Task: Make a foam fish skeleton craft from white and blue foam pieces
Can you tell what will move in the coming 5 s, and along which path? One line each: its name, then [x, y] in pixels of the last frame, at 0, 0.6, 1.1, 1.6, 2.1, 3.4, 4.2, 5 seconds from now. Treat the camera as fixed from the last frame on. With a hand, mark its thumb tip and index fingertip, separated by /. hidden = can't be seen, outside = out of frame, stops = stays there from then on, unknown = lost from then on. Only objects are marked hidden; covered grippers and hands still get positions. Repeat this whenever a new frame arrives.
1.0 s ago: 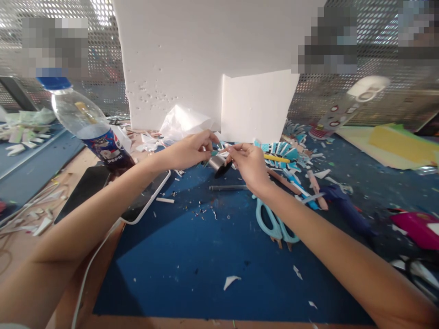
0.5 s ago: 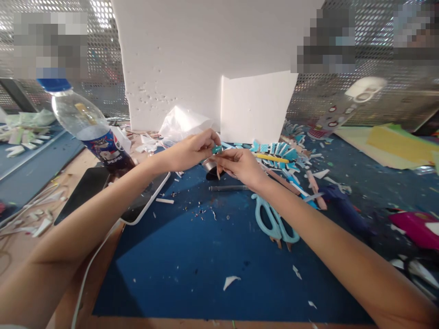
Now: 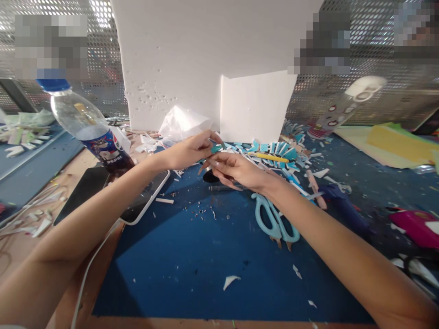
black spool of clear fishing line: [211, 173] [211, 173] [211, 173] [211, 173] [211, 173] [223, 159] [219, 163] [226, 164]
left hand: [214, 150]/[222, 145] [212, 152]/[221, 148] [216, 140]/[210, 149] [220, 151]/[214, 158] [217, 135]/[209, 150] [211, 110]/[199, 137] [210, 114]/[211, 140] [207, 143]/[195, 162]
right hand: [211, 163]/[202, 169] [215, 159]/[223, 170] [218, 150]/[226, 159] [219, 153]/[229, 160] [232, 136]/[222, 149] [211, 162]/[220, 147] [210, 160]/[203, 158] [210, 157]/[207, 164]

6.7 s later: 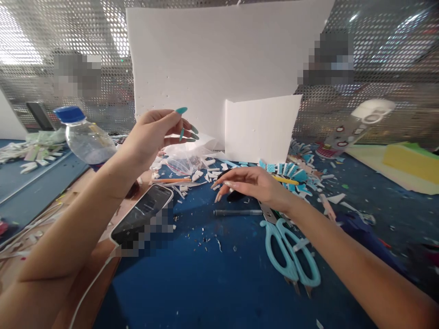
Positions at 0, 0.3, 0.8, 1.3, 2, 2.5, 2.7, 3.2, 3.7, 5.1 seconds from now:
left hand: [184, 116]/[176, 133] [184, 117]/[180, 135] [194, 124]/[189, 144] [189, 113]/[183, 136] [185, 113]/[176, 135] [191, 109]/[184, 133] [191, 110]/[179, 135] [205, 122]/[184, 142] [215, 169]/[212, 182] [230, 173]/[230, 167]
right hand: [228, 182]/[216, 184] [226, 180]/[215, 182] [230, 176]/[214, 172] [228, 174]/[216, 172] [222, 184]/[212, 180] [220, 186]/[214, 189] [225, 188]/[216, 193] [223, 192]/[222, 197] [257, 148]/[235, 164] [229, 168]/[229, 180]

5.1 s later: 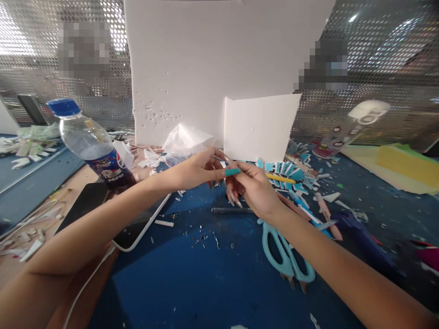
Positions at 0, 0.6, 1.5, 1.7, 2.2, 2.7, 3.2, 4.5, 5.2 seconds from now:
left hand: [229, 171]/[229, 164] [221, 161]/[227, 153] [216, 157]/[224, 148] [215, 157]/[222, 150] [214, 160]/[219, 157] [227, 173]/[221, 179] [227, 176]/[217, 189] [205, 134]/[198, 153] [189, 113]/[190, 135]
right hand: [228, 165]/[228, 177] [247, 150]/[241, 151] [223, 168]/[220, 177] [227, 165]/[224, 177] [223, 167]/[227, 179] [221, 170]/[229, 177] [230, 162]/[233, 173] [246, 150]/[252, 169] [251, 149]/[254, 166]

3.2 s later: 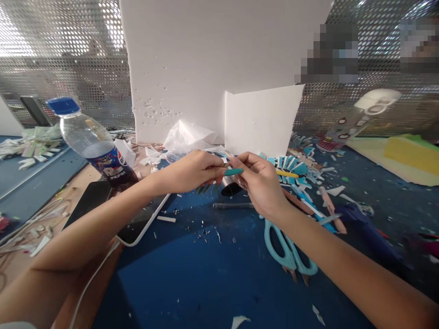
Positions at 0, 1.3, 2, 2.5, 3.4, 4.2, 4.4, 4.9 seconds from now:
left hand: [227, 171]/[218, 184] [204, 129]/[198, 148] [188, 108]/[189, 130] [183, 106]/[182, 126] [217, 122]/[213, 157] [208, 180]/[199, 197] [211, 172]/[198, 188] [218, 146]/[215, 161]
right hand: [231, 156]/[234, 168] [247, 144]/[253, 163] [252, 143]/[256, 160] [246, 146]/[250, 164] [259, 152]/[215, 162] [240, 144]/[226, 148] [223, 163]/[208, 173] [230, 159]/[227, 186]

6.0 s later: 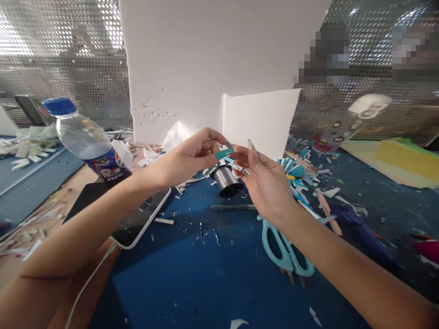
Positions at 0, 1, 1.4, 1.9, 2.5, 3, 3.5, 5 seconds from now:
left hand: [219, 156]/[229, 146] [214, 148]/[225, 140] [212, 140]/[218, 143] [219, 154]/[208, 172] [211, 129]/[200, 155] [196, 113]/[192, 136] [182, 102]/[192, 123] [193, 109]/[182, 133]
right hand: [249, 146]/[238, 148] [232, 157]/[225, 169] [232, 155]/[226, 168] [235, 153]/[233, 167] [257, 142]/[233, 153] [243, 148]/[246, 173] [249, 148]/[262, 175] [264, 143]/[267, 161]

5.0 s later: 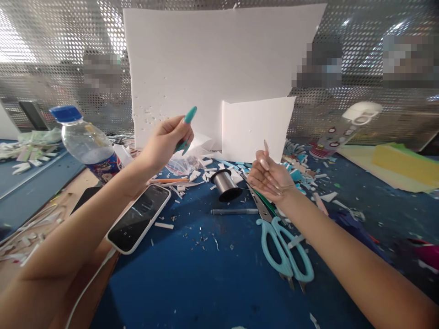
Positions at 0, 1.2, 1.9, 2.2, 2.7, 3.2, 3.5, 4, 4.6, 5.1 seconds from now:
left hand: [193, 117]/[182, 140] [158, 96]/[157, 117] [121, 63]/[119, 96] [114, 61]/[115, 95] [118, 63]/[117, 97] [129, 71]/[126, 100] [147, 85]/[143, 109] [170, 104]/[159, 124] [181, 113]/[168, 133] [188, 119]/[177, 139]
right hand: [261, 149]/[264, 166] [241, 158]/[232, 155] [227, 194]/[222, 168] [228, 200]/[225, 154] [229, 195]/[224, 166] [227, 200]/[225, 163] [227, 193]/[222, 165] [226, 194]/[222, 166] [221, 197]/[221, 164] [220, 201]/[222, 154]

